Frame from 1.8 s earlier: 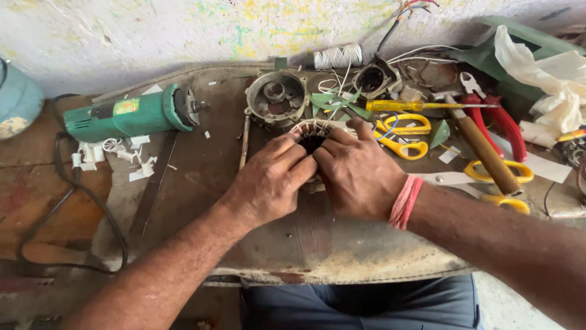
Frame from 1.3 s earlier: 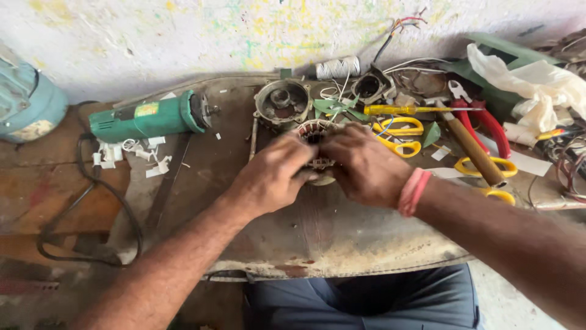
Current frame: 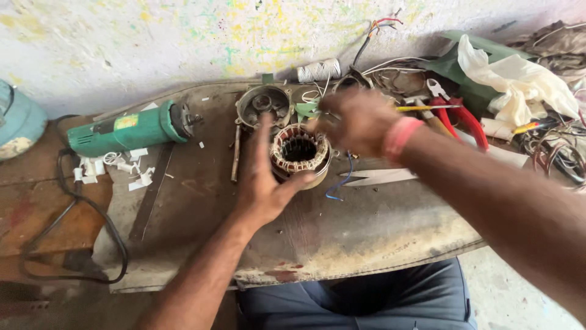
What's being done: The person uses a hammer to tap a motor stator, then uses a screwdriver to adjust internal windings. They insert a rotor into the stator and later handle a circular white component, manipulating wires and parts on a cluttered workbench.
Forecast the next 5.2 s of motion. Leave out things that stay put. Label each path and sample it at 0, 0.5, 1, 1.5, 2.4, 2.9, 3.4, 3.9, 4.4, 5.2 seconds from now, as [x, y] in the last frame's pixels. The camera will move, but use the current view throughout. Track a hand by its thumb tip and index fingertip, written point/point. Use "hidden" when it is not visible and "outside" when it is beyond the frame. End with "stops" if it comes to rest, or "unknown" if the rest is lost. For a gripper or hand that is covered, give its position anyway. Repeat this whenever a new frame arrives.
wound motor stator in metal housing: [300, 154] [292, 145] stops
metal rotor with shaft: hidden hidden hidden hidden [385, 143] [334, 164] [302, 173] [327, 199] [437, 127] [365, 168]
left hand: [311, 173]/[265, 115] [279, 179]/[239, 139] [247, 151]/[219, 129] [240, 150]/[219, 134] [315, 198]/[316, 173] [325, 190]/[324, 189] [299, 188]/[288, 176] [294, 206]/[297, 198] [304, 177]/[252, 110] [353, 167]/[352, 159]
right hand: [316, 120]/[329, 117] [379, 168]/[388, 149] outside [529, 239]/[532, 241] [415, 142]/[407, 116] [336, 195]/[332, 138] [340, 179]/[334, 178] [336, 244]/[321, 181] [466, 126]/[438, 118] [354, 196]/[387, 157]

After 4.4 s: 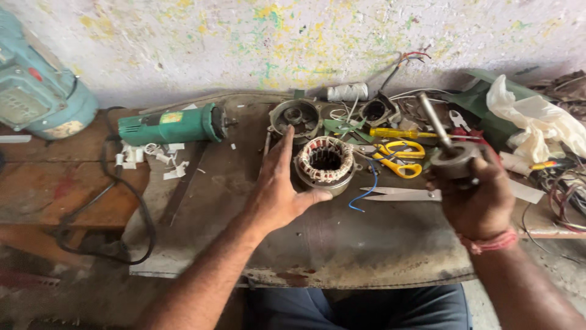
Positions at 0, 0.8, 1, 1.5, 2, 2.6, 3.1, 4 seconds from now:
metal rotor with shaft: [454, 160] [389, 190] [384, 197] [379, 200] [425, 175] [416, 166] [395, 160] [406, 157]
left hand: [326, 194]/[286, 128] [378, 188]/[376, 181] [371, 191]/[369, 186] [362, 186]/[356, 182] [344, 200]/[296, 129] [329, 195]/[327, 150] [332, 192]/[326, 149] [335, 193]/[328, 147]
right hand: [482, 161]/[455, 152] [375, 216]/[411, 182] [390, 224]/[396, 179] [373, 218]/[392, 183] [444, 174]/[427, 163] [404, 170]/[429, 151] [384, 174]/[394, 140] [332, 160]/[342, 137]

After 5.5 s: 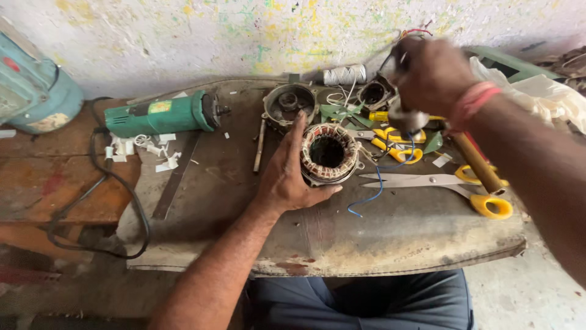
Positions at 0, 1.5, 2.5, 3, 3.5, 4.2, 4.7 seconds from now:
metal rotor with shaft: [407, 110] [319, 145] [321, 146] [322, 146] [321, 146] [327, 141] [327, 132]
left hand: [337, 185]/[298, 114] [336, 187]/[293, 112] [337, 187]/[296, 112] [338, 187]/[298, 113] [337, 187]/[298, 114] [331, 139]/[326, 101] [338, 129]/[335, 120]
right hand: [398, 72]/[401, 66] [317, 129]/[324, 116] [321, 131]/[321, 120] [318, 128]/[323, 121] [319, 133]/[323, 121] [355, 107]/[348, 111] [349, 124]/[346, 122]

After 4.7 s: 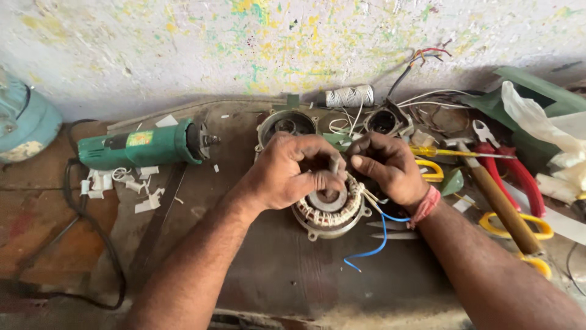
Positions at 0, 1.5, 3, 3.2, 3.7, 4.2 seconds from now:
metal rotor with shaft: [327, 193] [328, 187] [330, 192] [330, 192] [210, 161] [237, 137]
left hand: [341, 182]/[337, 169] [342, 185]/[339, 160] [333, 184]/[345, 170] [335, 181]/[349, 171] [194, 111]/[210, 100] [238, 146]/[233, 136]
right hand: [354, 161]/[351, 157] [353, 165]/[350, 159] [352, 169]/[350, 162] [351, 170]/[349, 162] [358, 157]/[356, 156] [362, 151]/[362, 151]

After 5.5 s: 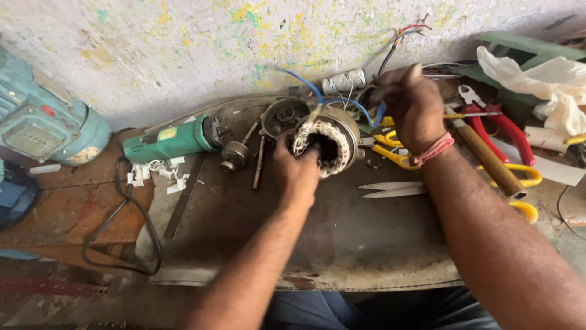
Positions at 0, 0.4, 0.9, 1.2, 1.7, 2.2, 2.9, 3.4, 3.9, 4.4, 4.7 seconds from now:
wound motor stator in metal housing: [326, 143] [326, 147] [321, 151] [324, 151] [321, 153] [318, 154] [319, 153] [322, 152] [316, 152] [319, 148] [320, 149]
left hand: [318, 145]/[296, 128] [288, 151]/[287, 145] [297, 129]/[301, 125] [299, 130]/[301, 129] [299, 130]/[301, 132] [296, 130]/[298, 131] [297, 131]/[300, 132] [299, 131]/[302, 132] [283, 184]/[276, 180] [314, 194]/[313, 162] [313, 194]/[314, 163]
right hand: [417, 66]/[385, 80] [345, 138]/[334, 116] [395, 80]/[386, 93] [336, 191]/[331, 167] [322, 195]/[316, 162] [321, 200]/[317, 160] [326, 199]/[318, 156] [332, 196]/[323, 166] [330, 199]/[319, 166] [331, 197]/[324, 173] [328, 197]/[323, 176]

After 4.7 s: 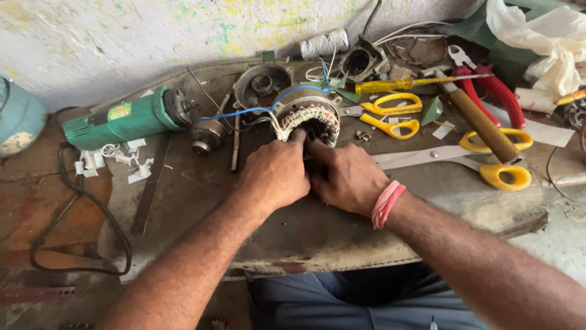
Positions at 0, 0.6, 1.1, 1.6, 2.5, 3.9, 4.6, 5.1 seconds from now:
wound motor stator in metal housing: [307, 122] [305, 119] [306, 120] [310, 122] [309, 118] [253, 169] [178, 186] [165, 178]
left hand: [298, 173]/[296, 139] [306, 175]/[303, 126] [306, 173]/[302, 128] [307, 175]/[303, 132] [312, 173]/[305, 127] [241, 160]/[234, 132] [168, 154]/[189, 148] [268, 114]/[264, 117]
right hand: [315, 175]/[308, 153] [322, 167]/[312, 143] [318, 173]/[311, 144] [318, 173]/[312, 145] [323, 166]/[313, 137] [360, 136]/[363, 120] [351, 140]/[356, 125] [354, 139]/[357, 124]

